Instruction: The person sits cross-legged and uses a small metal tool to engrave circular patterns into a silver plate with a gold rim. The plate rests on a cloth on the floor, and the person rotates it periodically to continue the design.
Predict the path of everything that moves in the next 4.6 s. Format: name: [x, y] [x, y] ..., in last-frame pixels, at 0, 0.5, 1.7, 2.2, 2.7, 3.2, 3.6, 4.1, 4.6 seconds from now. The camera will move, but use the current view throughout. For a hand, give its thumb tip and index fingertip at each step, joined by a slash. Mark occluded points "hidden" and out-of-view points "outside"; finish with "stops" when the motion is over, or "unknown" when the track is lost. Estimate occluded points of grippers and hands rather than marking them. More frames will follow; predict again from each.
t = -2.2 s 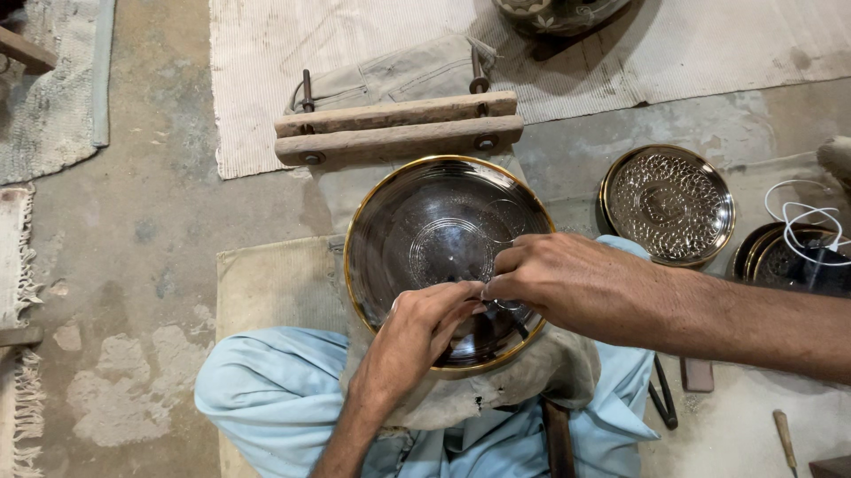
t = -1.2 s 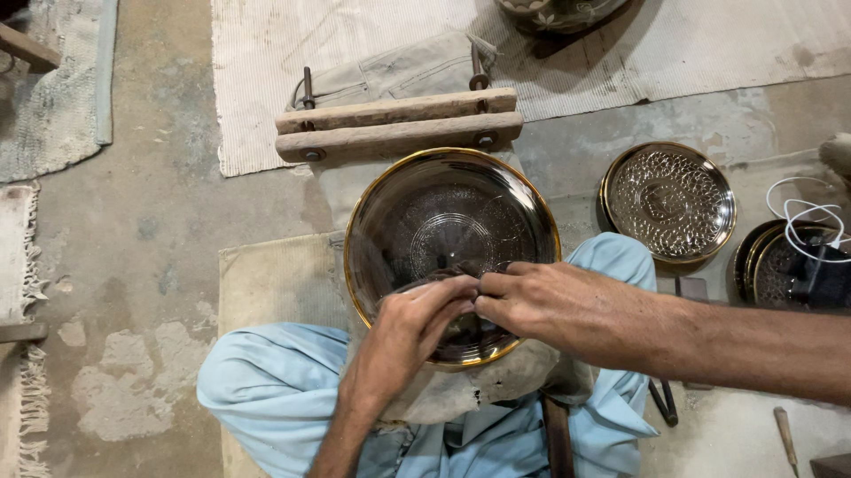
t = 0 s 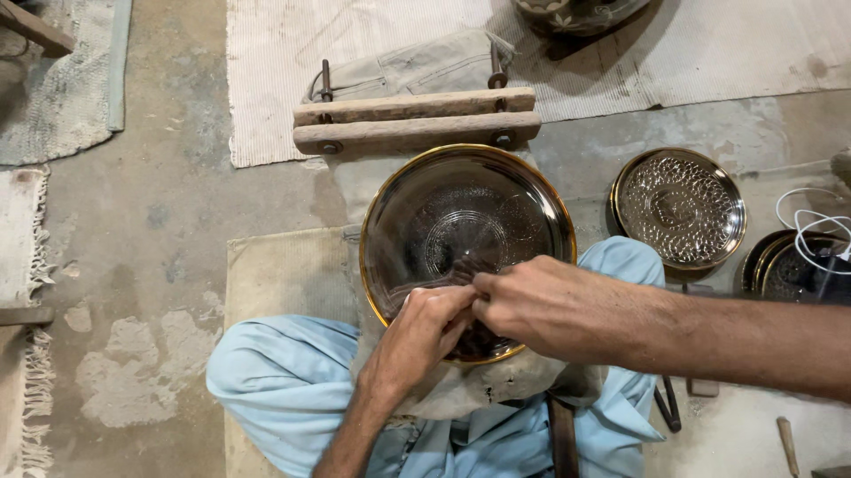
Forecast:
small metal engraving compass: hidden [473, 299] hidden hidden [485, 326] [490, 325] [488, 322] [485, 318] [483, 315]
left hand: [469, 315]/[475, 295] [436, 289]/[439, 265] [466, 324]/[472, 304] [448, 336]/[463, 318] [475, 318]/[484, 307] [476, 317]/[495, 304] [466, 324]/[475, 316] [453, 312]/[462, 303] [378, 248]/[378, 226]
right hand: [511, 315]/[497, 303] [530, 321]/[497, 301] [513, 327]/[471, 290] [506, 323]/[478, 310] [497, 330]/[460, 318] [497, 335]/[470, 315] [517, 333]/[480, 317] [523, 351]/[484, 325] [526, 320]/[505, 308]

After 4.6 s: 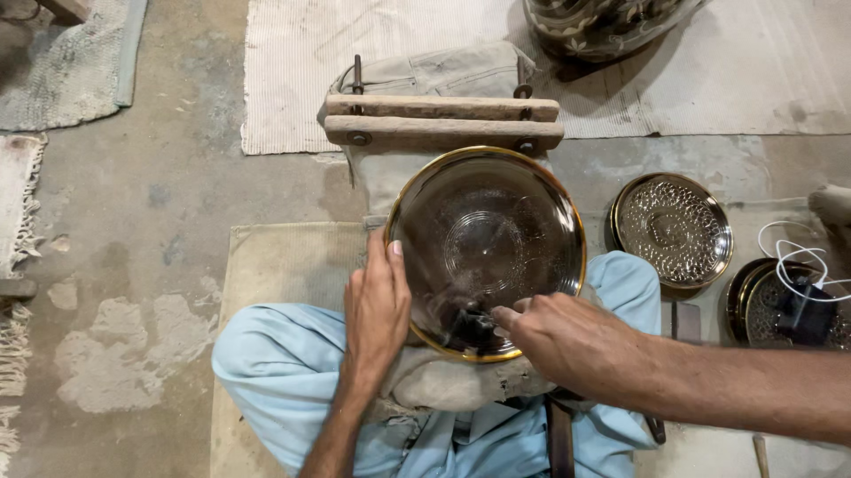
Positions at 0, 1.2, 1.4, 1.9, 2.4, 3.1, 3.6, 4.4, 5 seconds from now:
large silver plate with gold rim: [485, 252] [485, 260] [486, 259] [485, 258] [483, 258] [480, 259] [479, 259] [466, 257] [468, 261]
small metal engraving compass: [487, 319] [511, 321] [513, 319] [499, 331] [493, 332] [502, 316] [490, 324] [493, 317] [497, 311]
left hand: [394, 244]/[392, 224] [405, 263]/[398, 251] [407, 262]/[396, 247] [406, 259]/[400, 253] [400, 261]/[397, 254] [400, 264]/[394, 257] [398, 267]/[392, 257] [384, 259]/[368, 250] [482, 311]/[481, 287]
right hand: [530, 325]/[508, 314] [541, 319]/[538, 335] [533, 317]/[536, 331] [542, 366]/[514, 333] [552, 364]/[529, 331] [545, 314]/[518, 301] [530, 343]/[523, 334] [551, 286]/[537, 291] [516, 292]/[485, 283]

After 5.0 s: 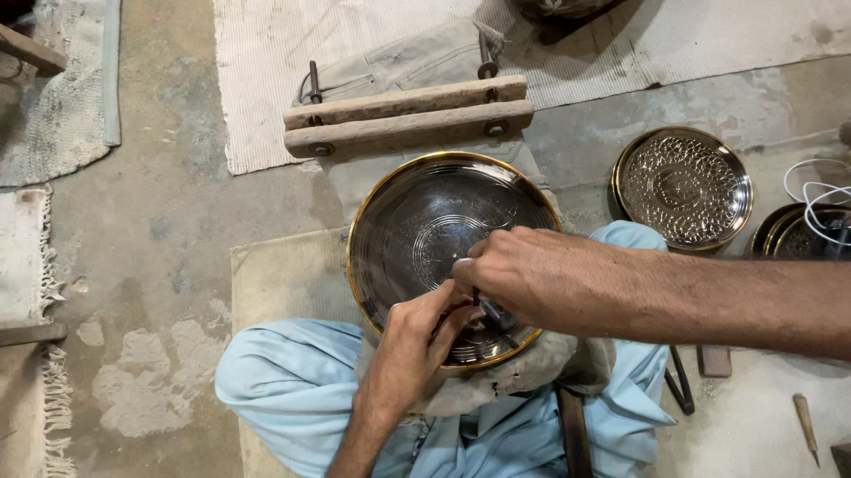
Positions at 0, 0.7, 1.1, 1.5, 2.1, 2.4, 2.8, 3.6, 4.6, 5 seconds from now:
small metal engraving compass: [489, 309] [482, 307] hidden hidden hidden hidden hidden [520, 288] [502, 300] [503, 300]
left hand: [475, 311]/[472, 285] [467, 311]/[470, 285] [458, 335]/[460, 324] [450, 338]/[458, 328] [465, 336]/[463, 329] [465, 340]/[450, 318] [465, 352]/[452, 318] [465, 322]/[462, 298] [482, 313]/[479, 290] [481, 315]/[477, 290]
right hand: [508, 287]/[474, 282] [498, 289]/[466, 275] [448, 326]/[419, 294] [449, 330]/[465, 299] [512, 326]/[466, 296] [463, 324]/[449, 310] [523, 288]/[478, 261] [560, 282]/[511, 275] [523, 290]/[493, 284] [522, 290]/[494, 286]

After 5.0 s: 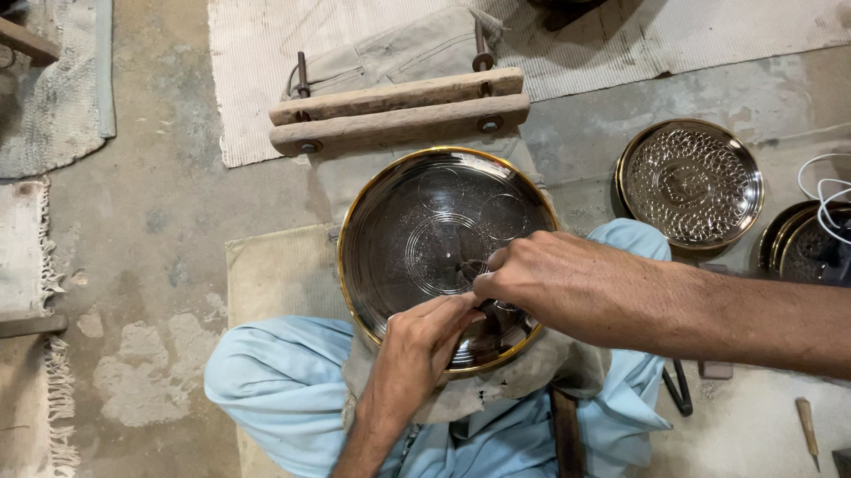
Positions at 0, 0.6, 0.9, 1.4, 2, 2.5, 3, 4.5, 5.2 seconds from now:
small metal engraving compass: [497, 307] [497, 316] [497, 316] hidden hidden hidden hidden [456, 316] hidden
left hand: [476, 320]/[472, 294] [474, 322]/[472, 298] [475, 320]/[472, 299] [453, 318]/[454, 296] [471, 336]/[469, 310] [471, 338]/[470, 310] [457, 341]/[464, 324] [434, 318]/[435, 293] [436, 342]/[456, 319]
right hand: [517, 297]/[488, 292] [521, 301]/[489, 292] [520, 300]/[487, 289] [514, 317]/[474, 294] [517, 338]/[483, 313] [519, 335]/[485, 312] [513, 344]/[480, 321] [506, 333]/[472, 309] [496, 339]/[453, 325]

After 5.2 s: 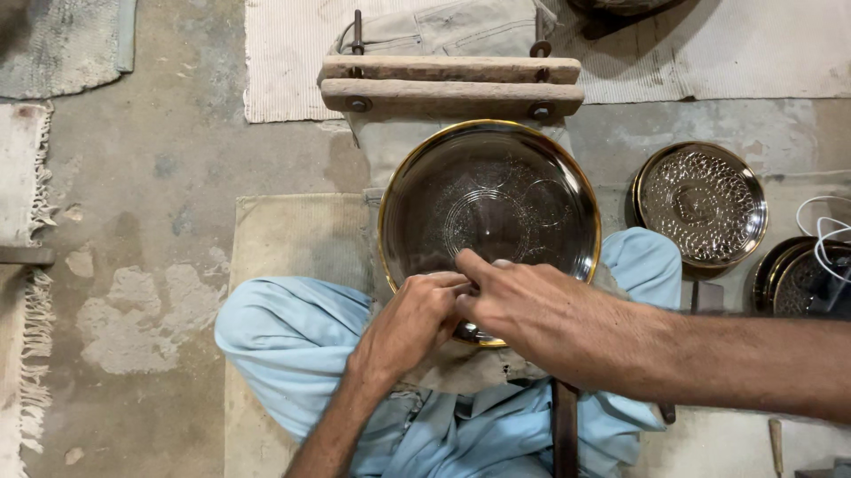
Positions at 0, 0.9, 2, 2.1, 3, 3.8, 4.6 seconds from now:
left hand: [447, 319]/[470, 299] [486, 299]/[495, 285] [465, 306]/[480, 291] [460, 308]/[479, 290] [475, 300]/[470, 290] [477, 300]/[476, 288] [450, 320]/[465, 305]
right hand: [518, 318]/[475, 301] [506, 318]/[483, 299] [516, 317]/[487, 306] [515, 325]/[484, 308] [510, 296]/[484, 286] [516, 288]/[486, 293] [515, 336]/[472, 307]

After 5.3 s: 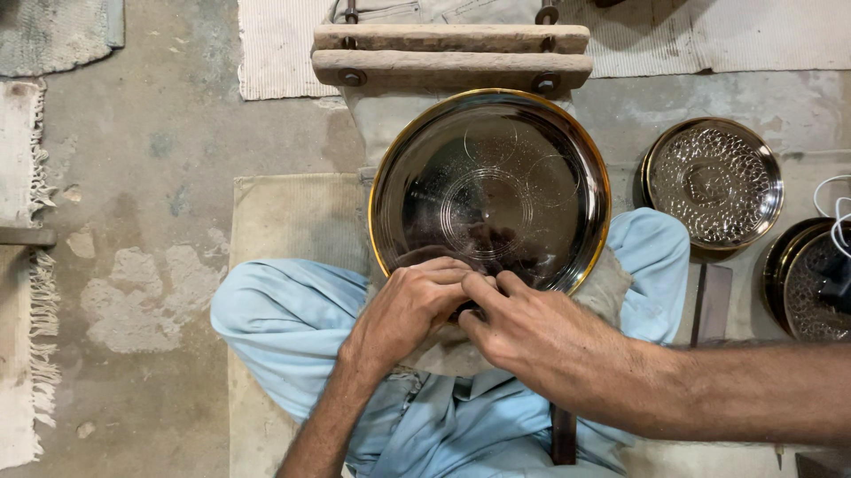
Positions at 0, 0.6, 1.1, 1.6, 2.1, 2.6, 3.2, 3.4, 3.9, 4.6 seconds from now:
small metal engraving compass: hidden hidden hidden hidden hidden [534, 258] [529, 260] [528, 260] [514, 293] hidden
left hand: [460, 308]/[476, 289] [463, 308]/[477, 289] [444, 304]/[442, 298] [446, 299]/[446, 293] [451, 284]/[454, 268] [506, 268]/[511, 239] [505, 269]/[503, 245] [503, 270]/[501, 247] [487, 263]/[489, 233] [486, 278]/[490, 254]
right hand: [521, 342]/[483, 314] [518, 343]/[508, 321] [485, 303]/[447, 272] [492, 317]/[465, 291] [487, 289]/[485, 279] [561, 243]/[518, 238] [555, 248]/[527, 244] [552, 248]/[526, 247] [548, 268]/[514, 246] [529, 285]/[519, 265]

